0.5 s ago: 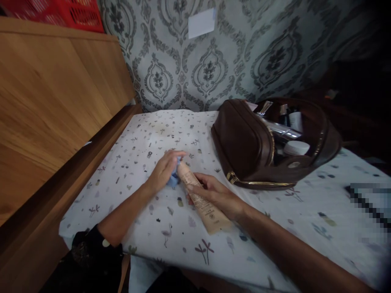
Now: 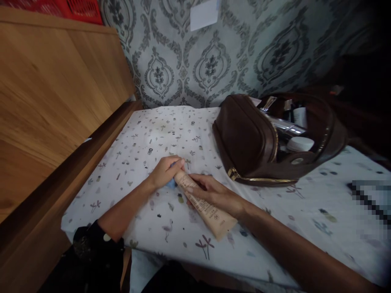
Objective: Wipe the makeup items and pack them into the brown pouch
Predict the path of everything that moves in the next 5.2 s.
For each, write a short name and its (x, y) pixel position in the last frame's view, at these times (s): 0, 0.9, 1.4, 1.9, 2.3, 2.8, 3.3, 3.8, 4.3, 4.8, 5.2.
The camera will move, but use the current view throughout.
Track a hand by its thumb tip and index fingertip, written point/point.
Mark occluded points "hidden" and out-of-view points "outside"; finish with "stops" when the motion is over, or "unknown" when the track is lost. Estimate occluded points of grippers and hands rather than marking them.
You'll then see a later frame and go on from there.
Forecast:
beige cosmetic tube: (204, 205) (193, 188) (196, 186) (195, 191) (201, 187) (197, 183) (200, 174) (200, 188) (192, 176) (193, 177) (198, 181)
small blue cloth: (172, 181) (168, 171) (168, 156) (168, 177) (169, 173) (168, 162) (166, 158) (172, 167) (167, 159) (170, 161) (165, 160)
left hand: (186, 158)/(182, 171) (179, 150)/(178, 160) (171, 150)/(177, 141) (181, 154)/(181, 163) (178, 151)/(180, 160) (174, 145)/(170, 141) (173, 151)/(164, 139) (180, 154)/(177, 162) (172, 141)/(163, 156) (175, 143)/(166, 158) (165, 140)/(170, 156)
right hand: (184, 187)/(183, 187) (183, 191)/(181, 172) (189, 181)/(185, 177) (185, 189)/(181, 182) (192, 177)/(185, 182) (191, 180)/(188, 170) (197, 171)/(194, 164) (194, 178)/(188, 175) (189, 186)/(187, 170) (187, 185)/(185, 179) (192, 175)/(191, 186)

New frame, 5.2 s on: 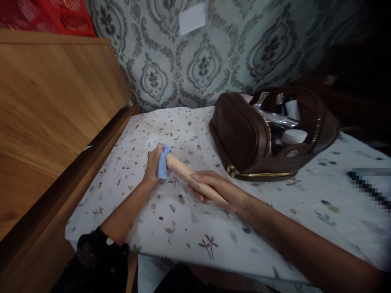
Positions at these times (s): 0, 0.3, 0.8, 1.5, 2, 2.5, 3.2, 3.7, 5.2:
beige cosmetic tube: (195, 181) (197, 188) (193, 185) (187, 186) (191, 188) (198, 179) (178, 187) (177, 182) (176, 179)
small blue cloth: (163, 162) (166, 164) (171, 165) (180, 166) (185, 172) (187, 185) (193, 187) (160, 187) (193, 181)
left hand: (161, 142)/(168, 158) (168, 147)/(169, 160) (161, 144)/(178, 156) (186, 156)/(183, 167) (190, 157)/(191, 171) (199, 198)/(191, 184) (194, 195)/(189, 172) (165, 188)/(164, 175) (198, 189)/(200, 170)
right hand: (189, 175)/(190, 187) (188, 176)/(182, 181) (189, 179)/(179, 175) (182, 185)/(183, 188) (201, 157)/(196, 160) (205, 156)/(209, 164) (195, 183)/(197, 179) (195, 177)/(194, 176) (194, 185)/(201, 176)

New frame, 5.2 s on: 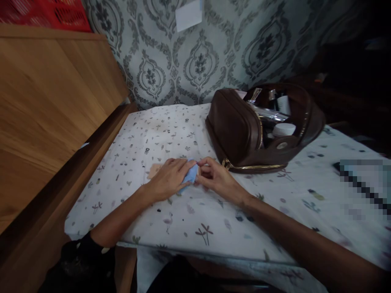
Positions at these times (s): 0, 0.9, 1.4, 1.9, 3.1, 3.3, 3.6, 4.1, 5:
beige cosmetic tube: (173, 173) (185, 173) (182, 167) (189, 168) (204, 175) (205, 179) (199, 175) (192, 169) (188, 156)
small blue cloth: (190, 175) (178, 176) (164, 173) (175, 174) (182, 155) (177, 158) (172, 152) (166, 148) hidden
left hand: (194, 182)/(196, 164) (184, 183)/(184, 165) (172, 175)/(168, 171) (182, 174)/(179, 163) (188, 140)/(184, 147) (181, 143)/(182, 149) (172, 139)/(174, 138) (163, 136)/(166, 135) unknown
right hand: (190, 178)/(197, 170) (188, 180)/(193, 174) (200, 161)/(198, 160) (201, 162)/(201, 164) (195, 186)/(191, 182) (202, 186)/(187, 188) (201, 175)/(187, 174) (197, 163)/(188, 165) (193, 168)/(188, 168)

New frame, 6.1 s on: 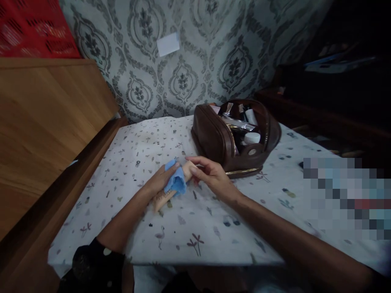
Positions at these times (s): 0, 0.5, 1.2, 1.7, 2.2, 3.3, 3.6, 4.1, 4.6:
beige cosmetic tube: (173, 188) (183, 179) (176, 176) (174, 179) (172, 180) (179, 178) (177, 173) (173, 175) (180, 177)
small blue cloth: (175, 179) (171, 183) (165, 180) (165, 183) (162, 172) (167, 177) (158, 175) (150, 171) hidden
left hand: (181, 161)/(179, 175) (177, 194)/(179, 182) (177, 183)/(173, 178) (179, 191)/(175, 180) (167, 156)/(161, 166) (178, 191)/(178, 177) (167, 187)/(169, 174) (161, 163)/(158, 169) unknown
right hand: (188, 167)/(185, 160) (187, 166)/(195, 172) (184, 170)/(190, 175) (185, 170)/(190, 176) (183, 175)/(185, 174) (184, 180)/(183, 170) (191, 169)/(192, 166) (186, 172)/(188, 172) (184, 178)/(197, 179)

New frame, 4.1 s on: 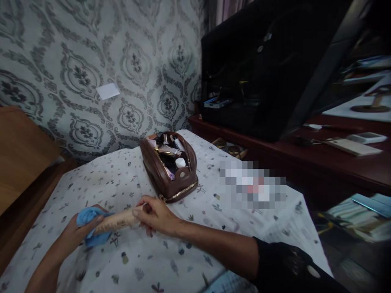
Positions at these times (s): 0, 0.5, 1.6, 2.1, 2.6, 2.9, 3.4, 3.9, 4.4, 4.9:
beige cosmetic tube: (119, 221) (126, 221) (127, 200) (174, 150) (180, 150) (191, 145) (168, 150) (166, 153) (164, 156) (164, 156)
small blue cloth: (93, 225) hidden (107, 189) (147, 127) (152, 138) (155, 144) (151, 145) (151, 144) (132, 143) (128, 153)
right hand: (131, 212)/(137, 210) (131, 220)/(144, 215) (133, 221)/(132, 201) (181, 163)/(174, 160) (192, 151)/(186, 156) (202, 147)/(199, 154) (165, 143)/(168, 155) unknown

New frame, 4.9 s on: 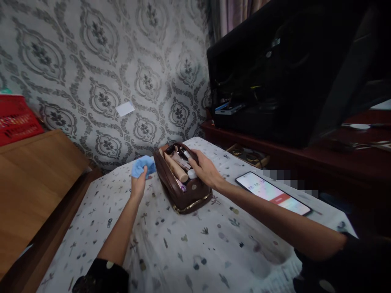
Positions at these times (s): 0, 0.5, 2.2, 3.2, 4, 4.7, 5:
small blue cloth: (143, 166) (129, 208) (129, 204) stops
left hand: (146, 166)/(146, 160) (138, 202)/(138, 185) (161, 162)/(158, 154) (162, 162)/(159, 155) unknown
right hand: (189, 158)/(189, 150) (181, 154)/(177, 149) (164, 151)/(160, 153) (181, 145)/(177, 149) (184, 150)/(179, 149) (180, 148)/(178, 146) (178, 141)/(175, 148)

